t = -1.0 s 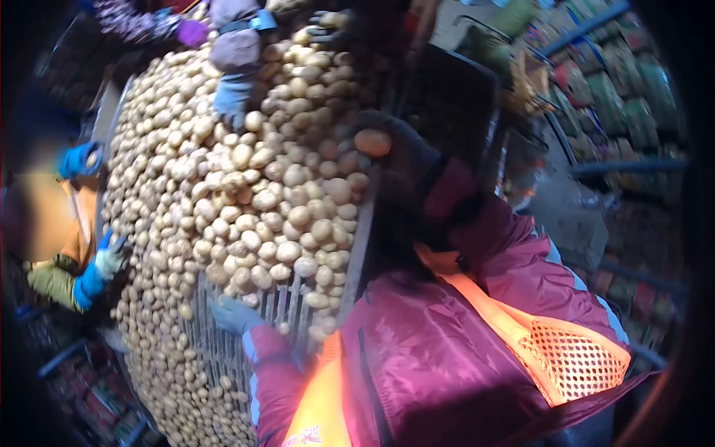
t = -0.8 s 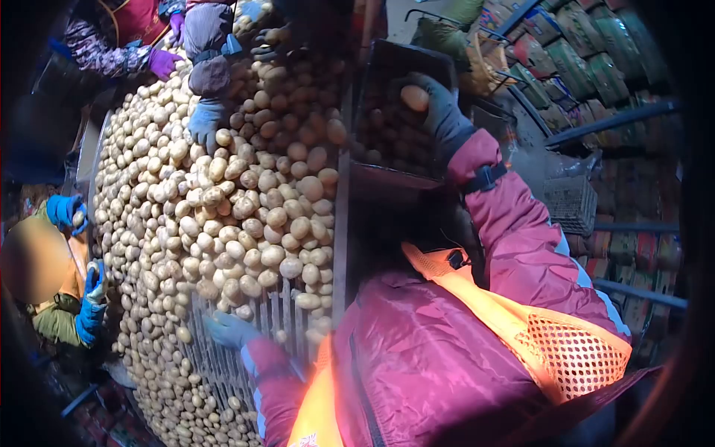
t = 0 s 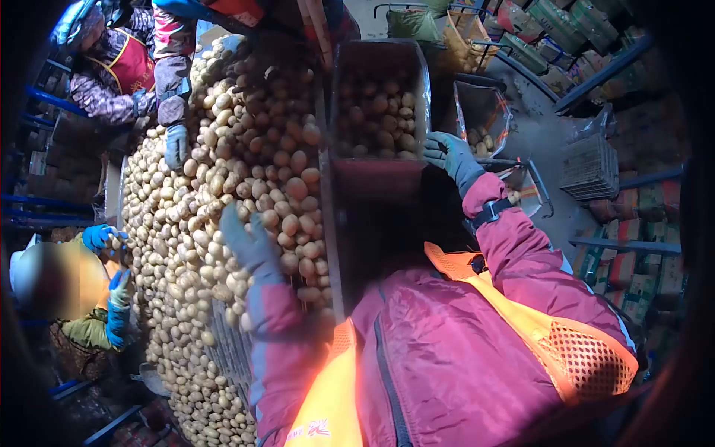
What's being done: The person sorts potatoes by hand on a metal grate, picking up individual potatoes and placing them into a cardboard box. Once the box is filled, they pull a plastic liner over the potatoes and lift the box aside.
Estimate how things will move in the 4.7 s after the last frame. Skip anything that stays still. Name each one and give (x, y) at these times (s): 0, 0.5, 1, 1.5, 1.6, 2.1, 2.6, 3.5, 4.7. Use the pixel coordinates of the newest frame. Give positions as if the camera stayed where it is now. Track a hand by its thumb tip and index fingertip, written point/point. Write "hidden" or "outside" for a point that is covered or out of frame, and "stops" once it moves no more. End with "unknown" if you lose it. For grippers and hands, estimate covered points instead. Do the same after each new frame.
clear plastic liner: (389, 101) (389, 101) (397, 93) (391, 89) (391, 89) (384, 115) (387, 105) (386, 102) (385, 123)
left hand: (254, 216)/(233, 203) (309, 127)/(299, 120) (384, 188)/(390, 183) (342, 143)/(351, 143) (352, 112)/(362, 112) (372, 186)/(375, 187) (358, 129)/(360, 130) (368, 157)/(362, 149) (366, 181)/(363, 180)
right hand: (436, 134)/(428, 134) (448, 96)/(441, 95) (416, 80)/(414, 79) (441, 75)/(435, 73) (444, 78)/(439, 76) (422, 69)/(416, 66) (432, 74)/(425, 75) (421, 56)/(420, 53) (399, 59)/(408, 62)

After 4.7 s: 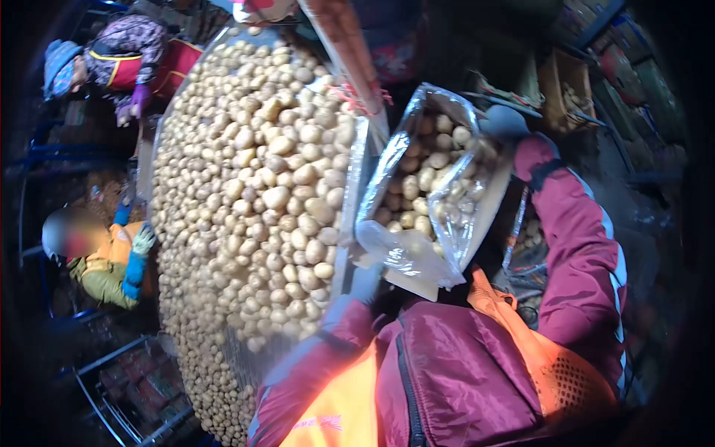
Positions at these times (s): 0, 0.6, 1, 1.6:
cardboard box of potatoes: (433, 192) (447, 230) (470, 244) (434, 331)
clear plastic liner: (433, 201) (434, 237) (452, 236) (465, 287)
left hand: (389, 268)/(387, 261) (378, 277)/(377, 286) (383, 268)/(381, 271) (308, 375)/(311, 380)
right hand: (476, 123)/(488, 126) (515, 190)/(521, 187) (552, 210)/(555, 213) (586, 261)/(592, 258)

